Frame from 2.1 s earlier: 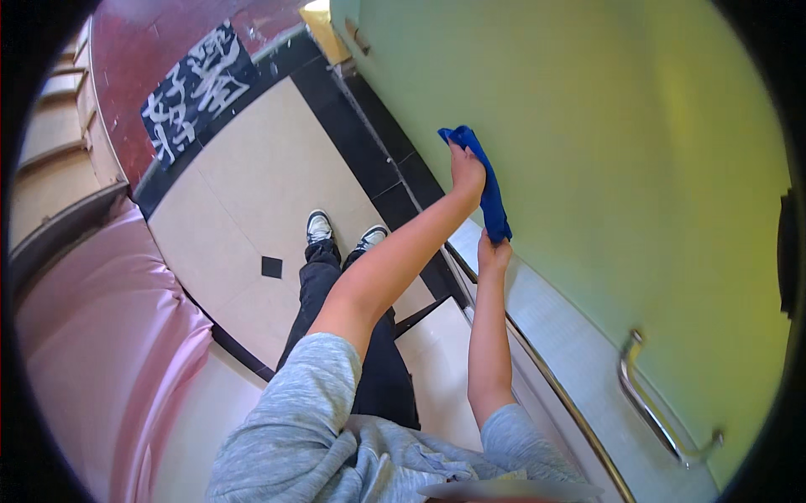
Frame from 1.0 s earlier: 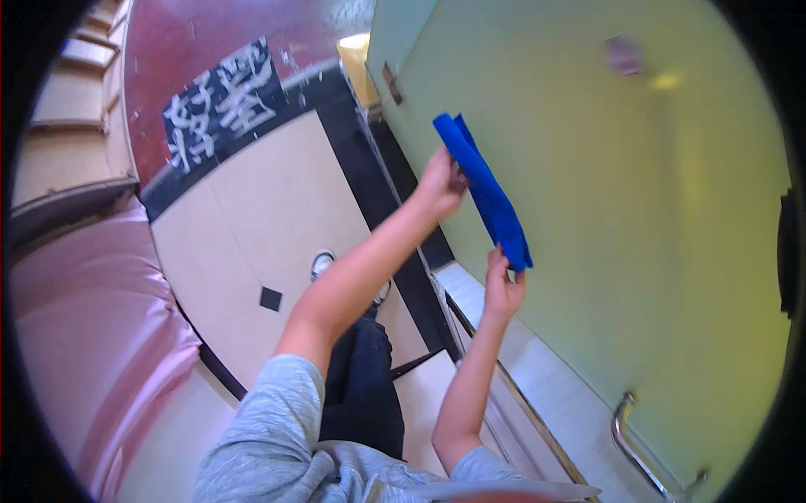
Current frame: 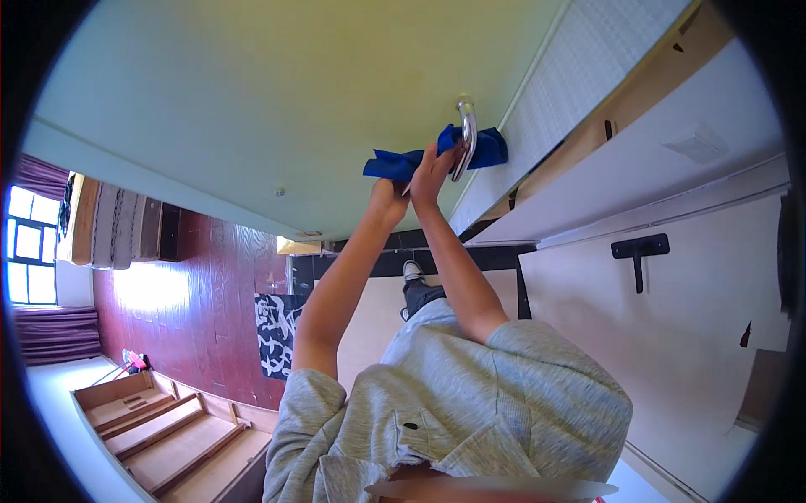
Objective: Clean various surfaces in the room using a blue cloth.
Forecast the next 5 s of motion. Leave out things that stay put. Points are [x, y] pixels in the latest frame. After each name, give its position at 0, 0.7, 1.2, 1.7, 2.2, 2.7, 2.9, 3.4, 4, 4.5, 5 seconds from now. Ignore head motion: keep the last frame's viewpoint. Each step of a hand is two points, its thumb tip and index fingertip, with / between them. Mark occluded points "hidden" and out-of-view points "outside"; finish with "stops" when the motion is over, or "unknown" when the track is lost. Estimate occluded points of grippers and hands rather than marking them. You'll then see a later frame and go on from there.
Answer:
blue cloth: [422, 158] [435, 144] [452, 193] [487, 156] [490, 168] [471, 198] [466, 223] [513, 300] [732, 105] [556, 150] [503, 196]
left hand: [393, 161]/[404, 155] [385, 157]/[381, 147] [371, 201]/[392, 191] [174, 439]/[294, 467] [149, 436]/[236, 461] [141, 440]/[200, 469] [198, 354]/[229, 356] [440, 269]/[460, 252] [593, 5]/outside [423, 267]/[425, 254] [416, 369]/[407, 366]
right hand: [430, 145]/[454, 135] [430, 144]/[447, 134] [497, 188]/[525, 173] [483, 150]/[518, 151] [485, 162]/[514, 167] [472, 197]/[494, 197] [474, 227]/[499, 222] [496, 291]/[565, 328] [619, 7]/[706, 38] [526, 134]/[578, 153] [489, 191]/[523, 214]

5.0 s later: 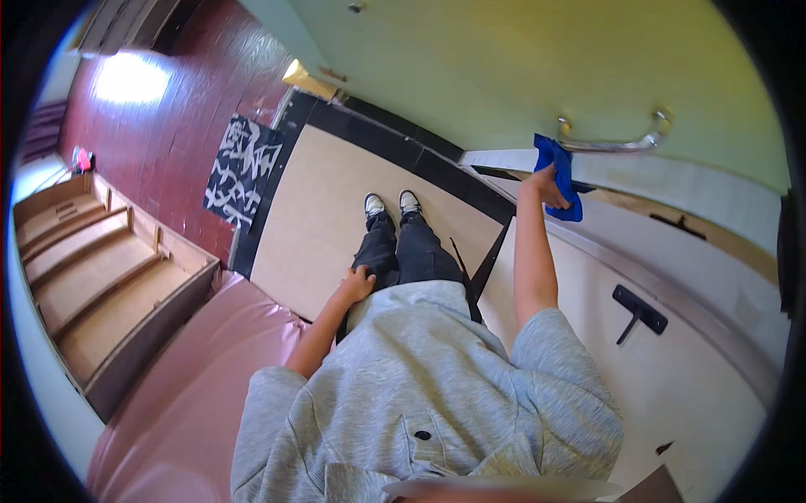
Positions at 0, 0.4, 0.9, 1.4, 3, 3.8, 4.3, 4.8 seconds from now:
blue cloth: [560, 174] [509, 174] [441, 181] [331, 208] hidden hidden outside [295, 28]
left hand: [376, 277]/[366, 268] [400, 295]/[385, 273] [394, 276]/[380, 258] [304, 234]/[310, 224] unknown
right hand: [552, 160]/[565, 202] [502, 175]/[507, 190] [431, 189]/[442, 179] [333, 229]/[339, 190] unknown

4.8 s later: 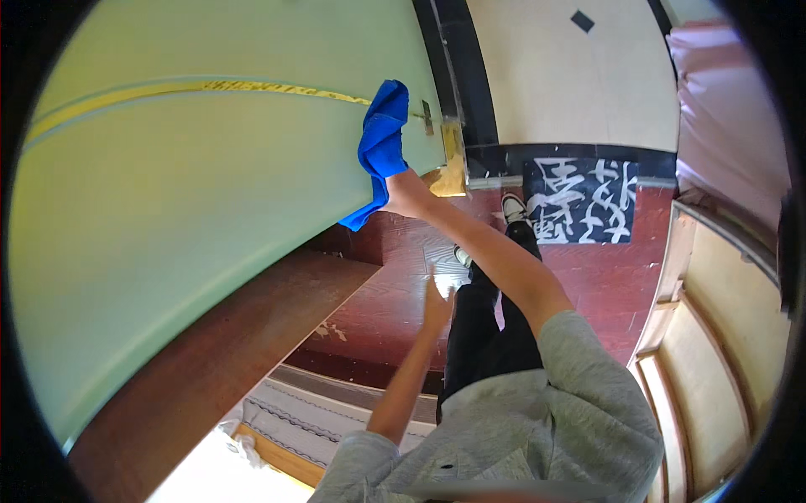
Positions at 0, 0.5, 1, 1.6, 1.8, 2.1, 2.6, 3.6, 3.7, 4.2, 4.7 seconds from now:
blue cloth: [380, 148] [436, 148] [459, 227] [476, 271] [433, 312] [467, 295] [462, 128] [462, 287] [469, 267] [455, 224] [455, 181]
left hand: [447, 290]/[427, 270] [451, 334]/[455, 319] [446, 329]/[451, 318] [442, 322]/[424, 294] [443, 326]/[421, 294] [462, 323]/[444, 306] [514, 337]/[491, 327] [481, 292]/[457, 288] [485, 285]/[461, 272] [456, 257]/[444, 246] [446, 214]/[438, 206]
right hand: [357, 208]/[364, 141] [432, 169]/[439, 144] [467, 231]/[469, 227] [482, 285]/[484, 262] [446, 331]/[435, 303] [484, 294]/[473, 278] [467, 125]/[456, 113] [475, 295]/[465, 275] [475, 276]/[474, 265] [459, 214]/[462, 210] [463, 163]/[461, 166]

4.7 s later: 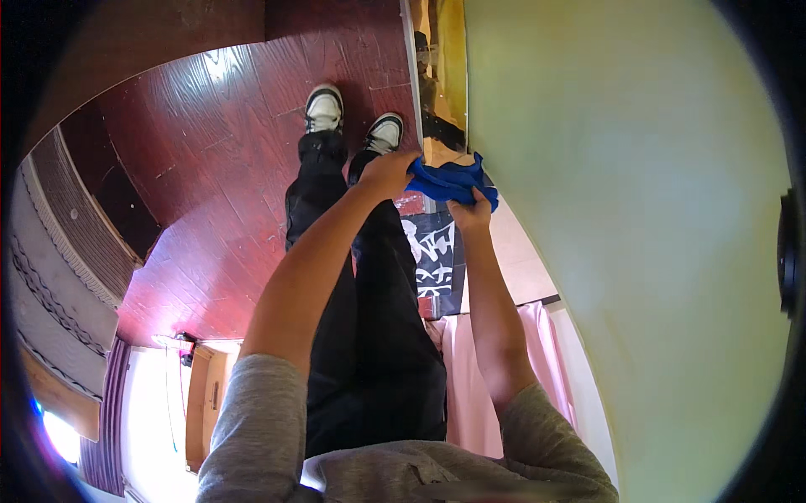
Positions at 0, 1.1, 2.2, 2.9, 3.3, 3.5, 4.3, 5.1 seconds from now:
blue cloth: [451, 181] outside hidden hidden hidden hidden hidden hidden
left hand: [407, 179]/[411, 156] outside unknown
right hand: [470, 186]/[460, 174] outside unknown

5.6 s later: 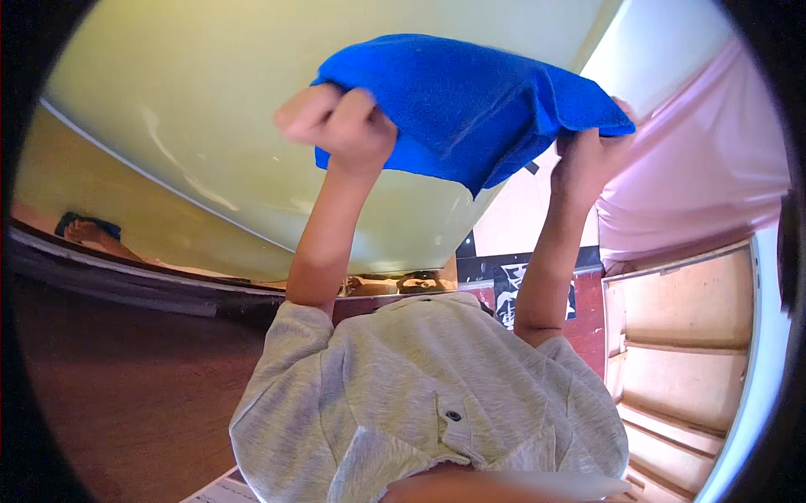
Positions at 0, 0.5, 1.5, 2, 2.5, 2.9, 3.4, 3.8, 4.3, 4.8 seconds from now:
blue cloth: [460, 111] [478, 82] [451, 88] [194, 108] [211, 130] [246, 125] [286, 119] [272, 103] [397, 60] [217, 134]
left hand: [366, 82]/[360, 89] [459, 99]/[444, 68] [411, 115]/[402, 97] [167, 144]/[144, 144] [145, 211]/[141, 188] [155, 190]/[145, 164] [170, 151]/[140, 126] [211, 108]/[164, 77] [428, 54]/[400, 5] [173, 158]/[143, 157]
right hand: [587, 100]/[615, 104] [488, 113]/[498, 102] [462, 127]/[481, 92] [202, 146]/[189, 140] [225, 153]/[212, 147] [273, 145]/[278, 119] [345, 133]/[364, 88] [413, 137]/[487, 67] [465, 104]/[490, 57] [220, 147]/[192, 134]

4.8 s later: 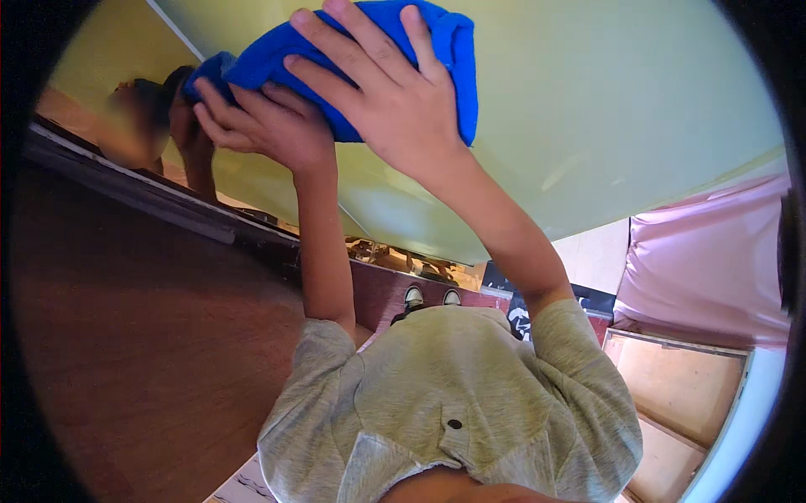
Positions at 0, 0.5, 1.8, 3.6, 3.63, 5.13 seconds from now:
blue cloth: [346, 69] [596, 135] [451, 138] [529, 209] [527, 206] [409, 200]
left hand: [274, 76]/[233, 63] [603, 158]/[618, 116] [432, 130]/[372, 101] [549, 205]/[492, 190] [546, 203]/[489, 187] [387, 186]/[353, 184]
right hand: [349, 87]/[319, 58] [644, 181]/[655, 153] [463, 175]/[447, 151] [557, 261]/[549, 244] [552, 256]/[538, 241] [453, 206]/[447, 207]

